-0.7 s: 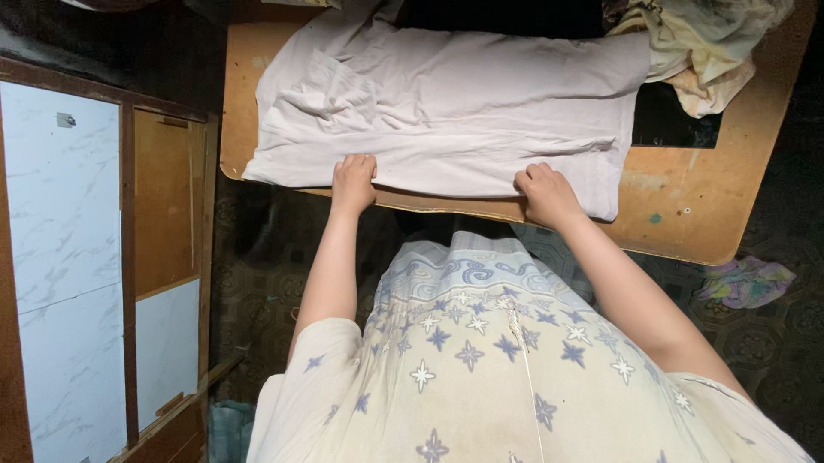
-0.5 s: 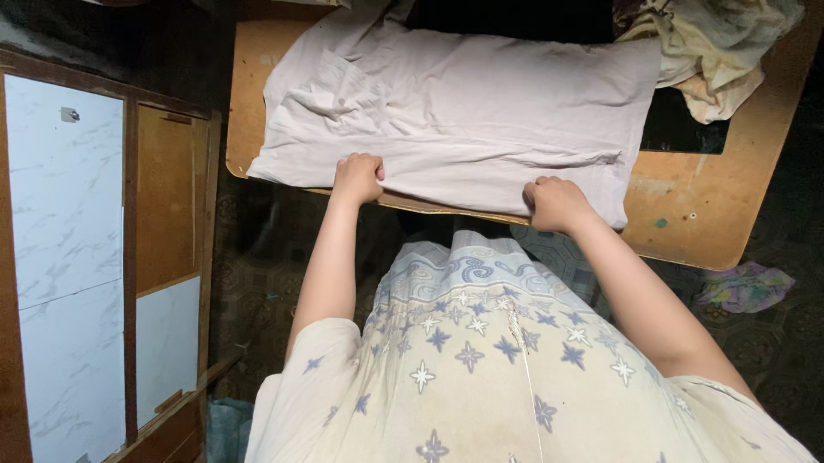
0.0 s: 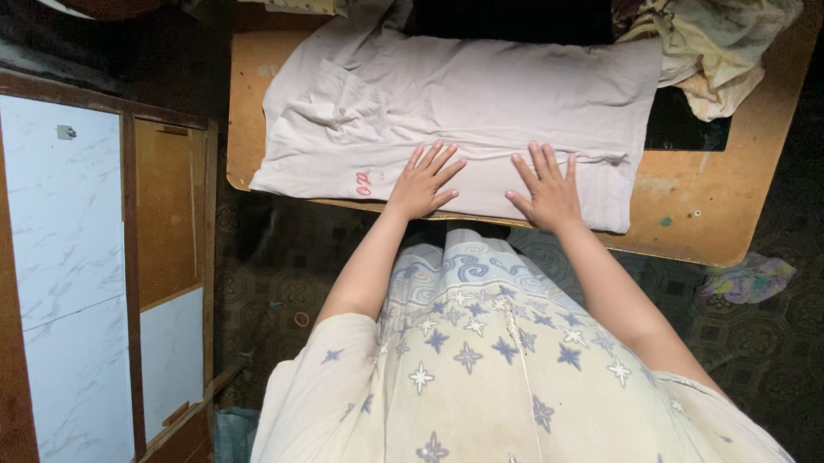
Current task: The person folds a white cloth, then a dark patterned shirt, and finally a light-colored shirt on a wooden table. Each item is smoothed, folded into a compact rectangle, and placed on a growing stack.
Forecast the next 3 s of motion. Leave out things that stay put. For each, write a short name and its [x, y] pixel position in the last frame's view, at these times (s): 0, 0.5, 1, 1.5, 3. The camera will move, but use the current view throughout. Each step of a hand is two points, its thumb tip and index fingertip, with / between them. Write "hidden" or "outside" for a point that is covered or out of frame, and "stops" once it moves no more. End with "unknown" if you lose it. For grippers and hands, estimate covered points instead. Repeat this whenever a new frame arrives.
left hand: [456, 192]/[463, 158] [424, 172]/[415, 133] [354, 164]/[326, 131] [329, 112]/[315, 97] [317, 182]/[287, 145]
right hand: [509, 193]/[517, 154] [520, 177]/[551, 138] [464, 193]/[473, 151] [392, 130]/[408, 111] [372, 188]/[369, 182]

